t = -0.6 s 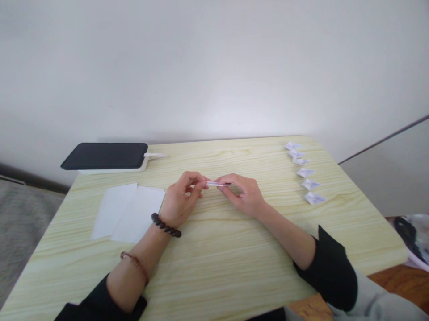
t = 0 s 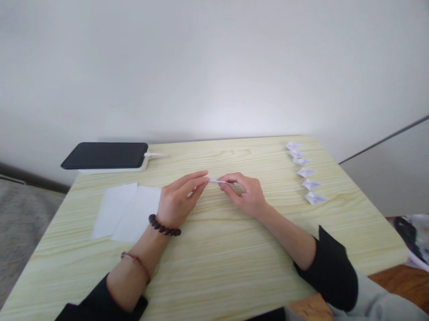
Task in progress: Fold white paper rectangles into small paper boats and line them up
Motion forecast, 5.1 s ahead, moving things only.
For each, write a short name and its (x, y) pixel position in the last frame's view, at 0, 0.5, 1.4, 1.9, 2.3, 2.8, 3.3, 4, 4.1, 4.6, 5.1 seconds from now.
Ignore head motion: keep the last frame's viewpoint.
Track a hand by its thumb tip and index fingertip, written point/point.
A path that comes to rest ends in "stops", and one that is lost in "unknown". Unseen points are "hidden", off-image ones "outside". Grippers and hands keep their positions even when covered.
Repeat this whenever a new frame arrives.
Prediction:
left hand: (206, 184)/(209, 181) (207, 186)/(207, 183) (207, 185)/(206, 184) (207, 182)/(207, 184) (211, 183)/(212, 189) (207, 185)/(208, 190) (206, 181)/(204, 181) (206, 181)/(203, 183) (207, 181)/(204, 183) (214, 195)/(208, 169) (208, 183)/(206, 171)
right hand: (223, 185)/(219, 184) (223, 186)/(217, 185) (220, 185)/(218, 185) (220, 184)/(222, 183) (221, 185)/(219, 184) (217, 186)/(218, 184) (221, 179)/(220, 176) (226, 174)/(223, 176) (226, 174)/(224, 177) (228, 172)/(226, 169) (219, 183)/(217, 184)

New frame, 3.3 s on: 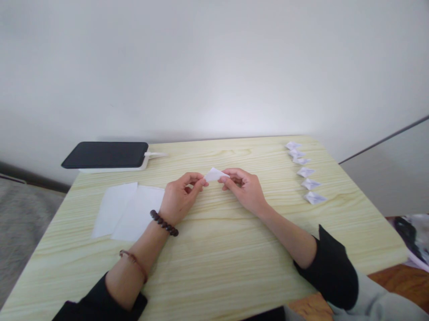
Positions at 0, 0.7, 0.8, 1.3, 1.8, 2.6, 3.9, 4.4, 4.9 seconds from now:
folded white paper: (214, 175) (214, 175) (214, 175) (217, 179) (208, 179) (214, 180) (220, 187) stops
left hand: (206, 181)/(204, 181) (206, 180)/(203, 182) (206, 181)/(204, 183) (213, 194)/(208, 168) (208, 183)/(205, 170) (215, 181)/(213, 174) (214, 191)/(219, 185) (216, 193)/(217, 187) (217, 193)/(217, 189)
right hand: (221, 179)/(219, 175) (226, 174)/(222, 175) (226, 174)/(223, 176) (228, 171)/(226, 168) (218, 182)/(217, 183) (217, 183)/(216, 183) (218, 189)/(226, 193) (217, 190)/(227, 195) (214, 191)/(224, 190)

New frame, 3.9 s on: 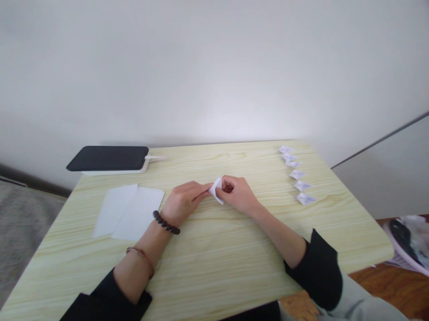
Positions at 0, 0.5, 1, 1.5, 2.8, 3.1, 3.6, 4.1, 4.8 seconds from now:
folded white paper: (216, 189) (215, 190) (216, 191) (212, 184) (212, 184) (212, 182) (210, 181) stops
left hand: (210, 193)/(215, 187) (212, 194)/(213, 189) (213, 194)/(214, 191) (212, 191)/(214, 192) (211, 190)/(212, 194) (214, 190)/(212, 187) (209, 185)/(208, 178) (208, 184)/(207, 178) (206, 181)/(204, 178)
right hand: (214, 190)/(222, 194) (213, 191)/(223, 196) (210, 192)/(220, 191) (215, 186)/(216, 181) stops

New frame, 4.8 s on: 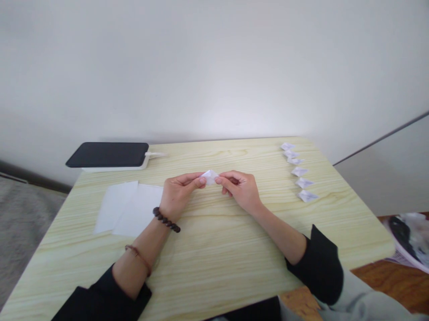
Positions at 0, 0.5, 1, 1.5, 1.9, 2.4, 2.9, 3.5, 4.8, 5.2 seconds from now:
folded white paper: (210, 177) (210, 177) (210, 178) (210, 178) (210, 177) (210, 177) (210, 174) (214, 184) (207, 189) (209, 183)
left hand: (207, 178)/(205, 175) (208, 177)/(206, 174) (207, 177)/(206, 174) (207, 177)/(207, 176) (207, 176)/(205, 174) (206, 175)/(204, 179) (213, 181)/(210, 181) (214, 181)/(212, 183) (211, 184)/(209, 183) (210, 181)/(208, 179)
right hand: (215, 179)/(215, 181) (215, 181)/(217, 181) (215, 181)/(217, 182) (214, 181)/(217, 182) (215, 178)/(215, 183) (215, 178)/(216, 182) (217, 175)/(217, 181) (215, 179)/(215, 183) (212, 188)/(214, 195) (214, 184)/(216, 191)

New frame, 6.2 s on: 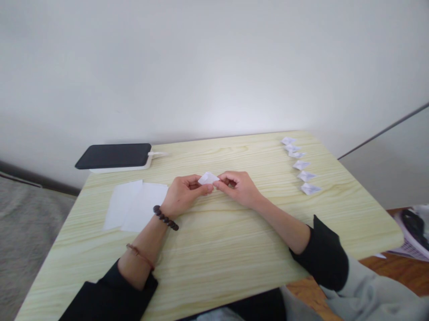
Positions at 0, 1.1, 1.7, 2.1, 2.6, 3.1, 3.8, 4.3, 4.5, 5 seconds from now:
left hand: (214, 186)/(212, 186) (209, 184)/(210, 181) (208, 183)/(208, 183) (206, 185)/(208, 187) (203, 191)/(209, 191) (212, 188)/(208, 189) (210, 183)/(208, 177) (215, 186)/(211, 181) stops
right hand: (214, 184)/(217, 189) (217, 184)/(218, 180) (218, 183)/(216, 183) (220, 185)/(215, 185) (224, 191)/(217, 190) (224, 187)/(218, 187) (218, 182)/(217, 180) (218, 181)/(220, 182) (218, 181)/(220, 184) (217, 183)/(217, 185)

